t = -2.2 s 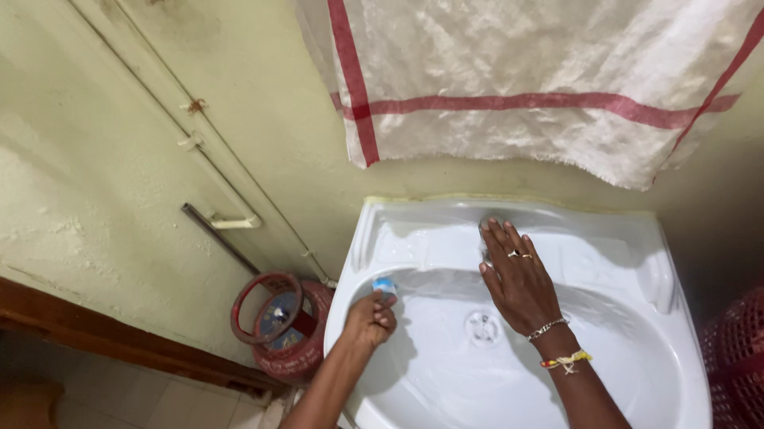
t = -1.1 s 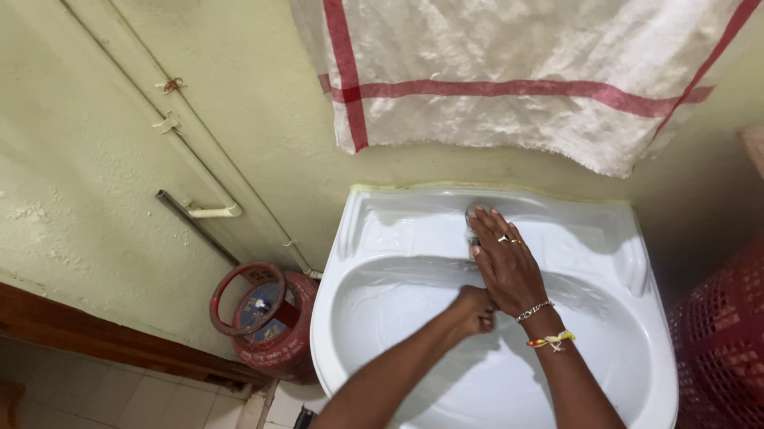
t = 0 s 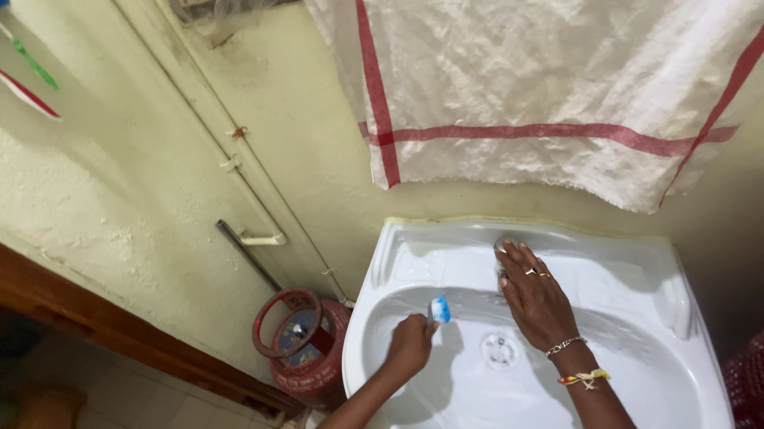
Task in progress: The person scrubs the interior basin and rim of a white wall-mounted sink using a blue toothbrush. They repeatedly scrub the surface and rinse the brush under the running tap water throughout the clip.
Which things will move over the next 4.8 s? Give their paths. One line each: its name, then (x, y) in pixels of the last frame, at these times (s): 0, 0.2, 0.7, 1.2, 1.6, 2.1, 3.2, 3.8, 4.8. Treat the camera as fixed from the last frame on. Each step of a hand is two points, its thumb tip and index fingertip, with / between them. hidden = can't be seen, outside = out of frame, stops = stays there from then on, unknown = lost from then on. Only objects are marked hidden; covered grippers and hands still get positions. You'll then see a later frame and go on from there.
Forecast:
blue toothbrush: (437, 313) (403, 292) (401, 248) (390, 277) (401, 255) (416, 249) (474, 263) (484, 266) (473, 241)
left hand: (436, 321)/(426, 334) (387, 313)/(388, 307) (394, 269)/(392, 269) (380, 302)/(380, 300) (397, 276)/(398, 274) (411, 270)/(411, 265) (458, 280)/(459, 273) (471, 282)/(472, 281) (451, 246)/(462, 231)
right hand: (504, 279)/(499, 250) (502, 281)/(498, 252) (505, 280)/(498, 255) (500, 284)/(494, 265) (504, 285)/(497, 267) (504, 282)/(497, 268) (526, 293)/(503, 247) stops

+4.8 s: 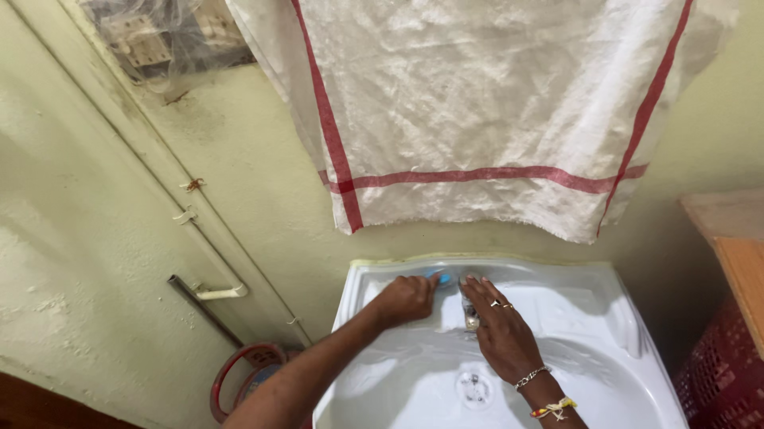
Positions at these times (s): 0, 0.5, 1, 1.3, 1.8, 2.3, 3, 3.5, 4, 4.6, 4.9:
blue toothbrush: (441, 279) (446, 280) (361, 276) (369, 314) (377, 288) (399, 293) (420, 296) (438, 309) (432, 342) (354, 359) (411, 329)
left hand: (420, 285)/(430, 270) (424, 287)/(439, 271) (349, 290)/(350, 279) (356, 338)/(356, 339) (375, 309)/(375, 309) (388, 311)/(389, 306) (409, 311)/(412, 307) (427, 331)/(426, 314) (428, 356)/(419, 370) (347, 363)/(360, 369) (414, 335)/(416, 344)
right hand: (489, 324)/(465, 282) (489, 325)/(465, 284) (486, 327)/(464, 285) (485, 327)/(463, 286) (486, 330)/(460, 286) (484, 329)/(459, 287) (480, 329)/(455, 289) stops

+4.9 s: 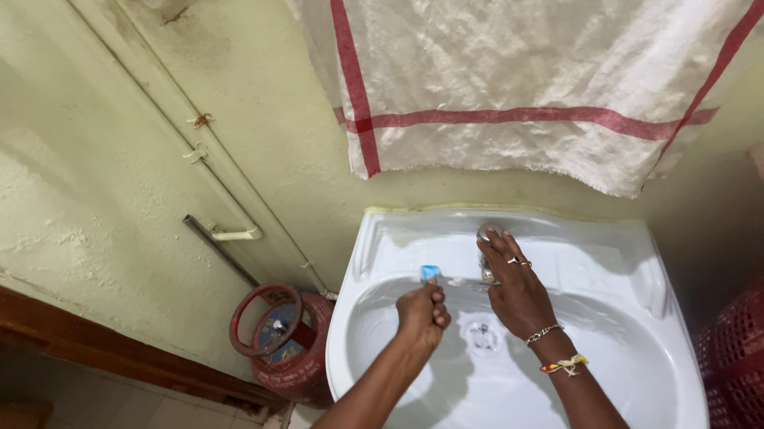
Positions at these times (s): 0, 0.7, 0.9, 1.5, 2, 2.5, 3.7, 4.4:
blue toothbrush: (430, 276) (466, 288) (475, 291) (493, 294) (476, 294) (448, 282) (384, 271) (424, 236)
left hand: (432, 283)/(434, 292) (514, 313)/(511, 316) (465, 300)/(470, 299) (487, 301)/(493, 307) (476, 300)/(472, 309) (440, 303)/(437, 301) (378, 292)/(377, 294) (418, 243)/(413, 246)

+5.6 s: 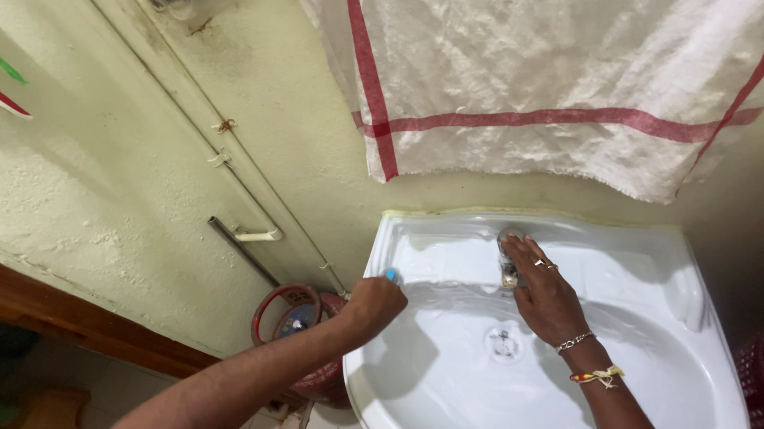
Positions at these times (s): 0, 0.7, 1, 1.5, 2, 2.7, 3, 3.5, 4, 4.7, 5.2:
blue toothbrush: (390, 276) (440, 241) (489, 240) (489, 251) (427, 276) (446, 285) (491, 300) (577, 280) (536, 267) (530, 281) (530, 271)
left hand: (382, 304)/(382, 305) (434, 262)/(434, 264) (468, 253)/(469, 254) (482, 277)/(485, 279) (414, 293)/(409, 296) (441, 305)/(438, 307) (480, 323)/(486, 328) (514, 325)/(512, 332) (490, 252)/(515, 234) (485, 257)/(515, 237) (492, 256)/(517, 235)
right hand: (527, 289)/(507, 241) (533, 290)/(507, 237) (534, 289)/(508, 234) (530, 291)/(506, 241) (526, 292)/(502, 242) (527, 285)/(509, 244) (513, 318)/(519, 341) (569, 303)/(558, 308) (545, 277)/(560, 287) (535, 297)/(551, 311) (541, 288)/(552, 292)

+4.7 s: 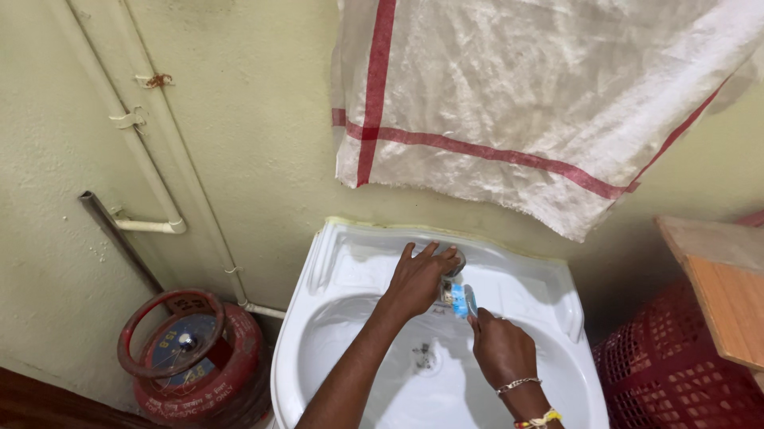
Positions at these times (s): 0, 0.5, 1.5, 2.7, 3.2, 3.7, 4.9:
blue toothbrush: (466, 303) (465, 293) (479, 289) (536, 276) (501, 284) (501, 306) (527, 324)
right hand: (472, 319)/(481, 331) (475, 309)/(482, 313) (501, 306)/(496, 296) (566, 277)/(564, 276) (513, 298)/(520, 305) (516, 323)/(516, 326) (561, 340)/(544, 316)

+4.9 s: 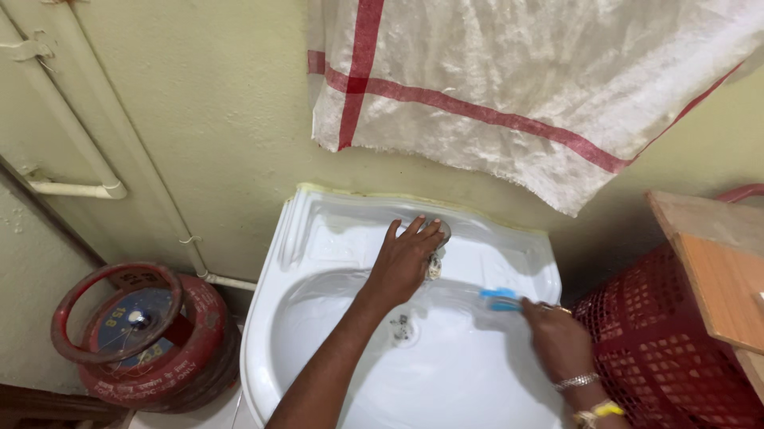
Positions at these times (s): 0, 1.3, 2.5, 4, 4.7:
blue toothbrush: (504, 302) (518, 315) hidden (340, 384) (339, 391)
left hand: (420, 254)/(442, 234) (408, 252)/(442, 230) (408, 247)/(439, 226) (439, 251)/(433, 231) (443, 251)/(438, 229)
right hand: (536, 316)/(520, 294) (546, 321)/(547, 330) (349, 388)/(361, 393) (365, 385)/(362, 391) (358, 399)/(360, 397)

